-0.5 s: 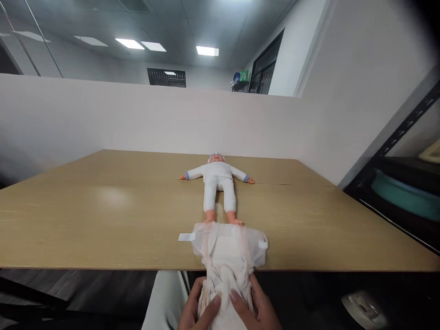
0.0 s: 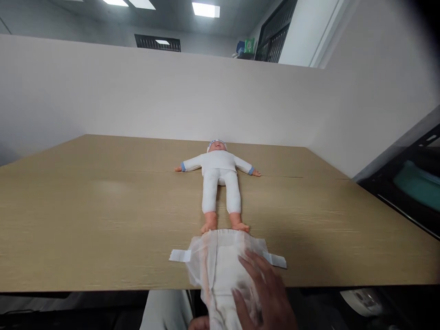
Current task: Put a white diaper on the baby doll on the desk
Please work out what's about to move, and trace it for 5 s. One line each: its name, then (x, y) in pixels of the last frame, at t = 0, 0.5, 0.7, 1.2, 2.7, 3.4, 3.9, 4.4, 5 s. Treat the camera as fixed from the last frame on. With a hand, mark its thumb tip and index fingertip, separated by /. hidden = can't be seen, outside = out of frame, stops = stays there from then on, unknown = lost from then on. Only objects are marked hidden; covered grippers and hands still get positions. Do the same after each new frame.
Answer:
baby doll in white outfit: (219, 166) (219, 166) (219, 166) (219, 166) (215, 159) (217, 160) (219, 165) (218, 166) (218, 179)
white diaper: (227, 280) (224, 278) (225, 269) (227, 273) (218, 198) (220, 195) (220, 196) (220, 196) (220, 191)
right hand: (240, 288)/(240, 260) (218, 269)/(211, 237) (218, 268)/(212, 237) (218, 267)/(213, 236) (212, 157)/(204, 157) (230, 178)/(230, 171) (249, 202)/(236, 198) (249, 198)/(235, 199) (237, 195)/(229, 193)

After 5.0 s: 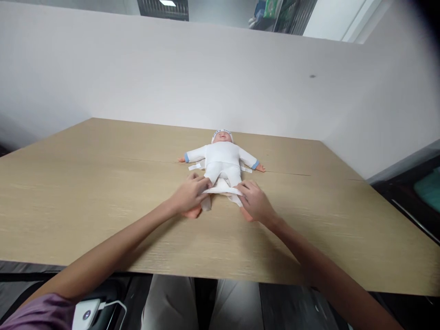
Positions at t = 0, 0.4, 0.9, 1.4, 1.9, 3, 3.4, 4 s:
white diaper: (222, 188) (223, 166) (222, 182) (226, 185) (226, 186) (215, 181) stops
left hand: (211, 192)/(211, 190) (218, 149)/(216, 152) unknown
right hand: (239, 192)/(231, 190) (235, 153)/(234, 159) (234, 167)/(233, 173) (251, 185)/(255, 186) (252, 180)/(258, 188) (214, 179)/(213, 176) (202, 176)/(203, 177) (207, 173)/(215, 174)

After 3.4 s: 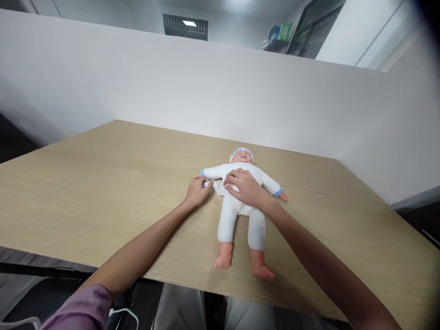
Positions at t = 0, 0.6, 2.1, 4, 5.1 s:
left hand: (213, 182)/(210, 187) (231, 178)/(227, 184) (243, 211)/(234, 212) unknown
right hand: (226, 186)/(226, 187) (230, 184)/(239, 185) (247, 216)/(251, 220) (254, 209)/(254, 210) (266, 196)/(260, 182)

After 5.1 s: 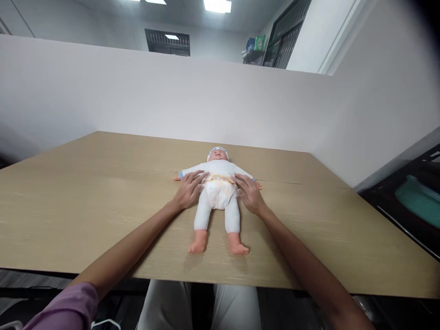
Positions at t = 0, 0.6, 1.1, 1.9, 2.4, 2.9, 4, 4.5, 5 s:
baby doll in white outfit: (219, 180) (219, 182) (248, 272) outside outside outside outside outside outside
white diaper: (219, 192) (221, 196) (263, 298) outside outside outside hidden hidden (234, 296)
left hand: (200, 184)/(207, 173) (202, 176)/(196, 172) (199, 269)/(183, 254) outside outside outside outside outside outside
right hand: (237, 189)/(233, 177) (237, 181)/(237, 180) (261, 223)/(252, 211) outside outside outside unknown

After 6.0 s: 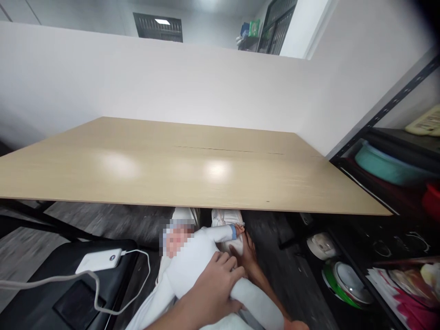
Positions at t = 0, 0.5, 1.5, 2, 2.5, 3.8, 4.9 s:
baby doll in white outfit: (209, 280) (208, 279) (221, 231) (219, 200) (215, 166) (215, 145) (214, 138)
left hand: (244, 313)/(242, 281) (246, 319)/(247, 282) (187, 218)/(182, 198) (186, 188)/(180, 179) (190, 159)/(186, 155) (190, 144)/(188, 138) unknown
right hand: (232, 244)/(241, 228) (223, 244)/(218, 224) (245, 202)/(242, 195) (247, 191)/(250, 188) (240, 164)/(240, 161) (240, 149)/(242, 143) (241, 227)/(241, 216)

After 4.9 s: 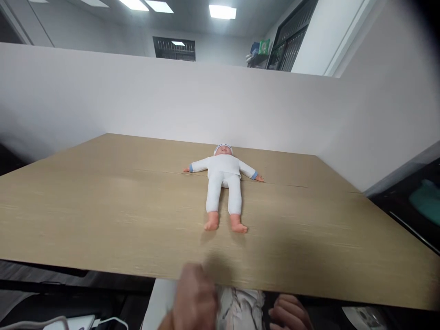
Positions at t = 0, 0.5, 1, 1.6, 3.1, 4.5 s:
white diaper: (241, 310) outside outside (228, 292) (223, 273) hidden
right hand: (264, 328)/(262, 297) (255, 318)/(246, 298) outside/(267, 327) (247, 304)/(261, 280) (225, 257)/(209, 232) unknown

